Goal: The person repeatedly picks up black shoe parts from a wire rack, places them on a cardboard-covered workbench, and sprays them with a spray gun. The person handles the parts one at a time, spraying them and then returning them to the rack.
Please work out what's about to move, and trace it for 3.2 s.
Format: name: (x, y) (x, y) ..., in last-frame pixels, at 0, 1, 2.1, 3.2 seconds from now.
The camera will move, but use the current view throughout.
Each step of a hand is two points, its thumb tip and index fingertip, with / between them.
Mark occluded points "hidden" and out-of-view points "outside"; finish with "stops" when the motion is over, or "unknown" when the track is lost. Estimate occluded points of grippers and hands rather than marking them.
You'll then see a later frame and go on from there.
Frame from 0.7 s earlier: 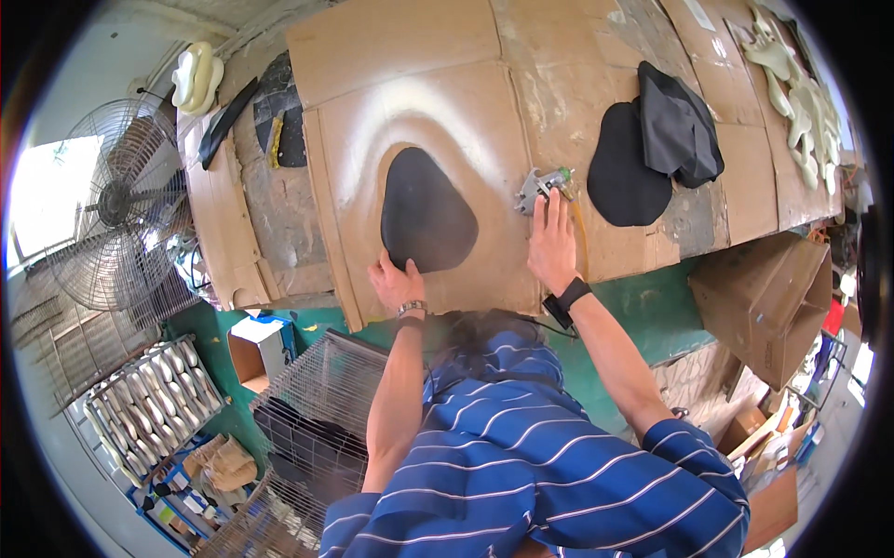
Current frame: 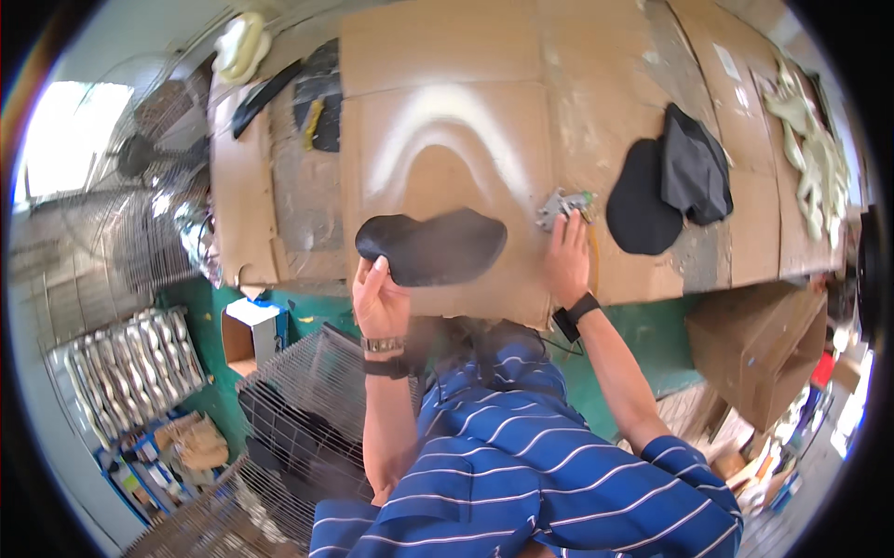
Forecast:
black rounded triangular fabric part: (432, 248) (324, 513) (387, 500) (380, 507)
left hand: (384, 263)/(381, 239) (334, 530)/(324, 522) (400, 487)/(400, 493) (374, 468)/(368, 478)
right hand: (558, 253)/(568, 218) (467, 302)/(462, 276) (455, 334)/(450, 309) (493, 324)/(490, 302)

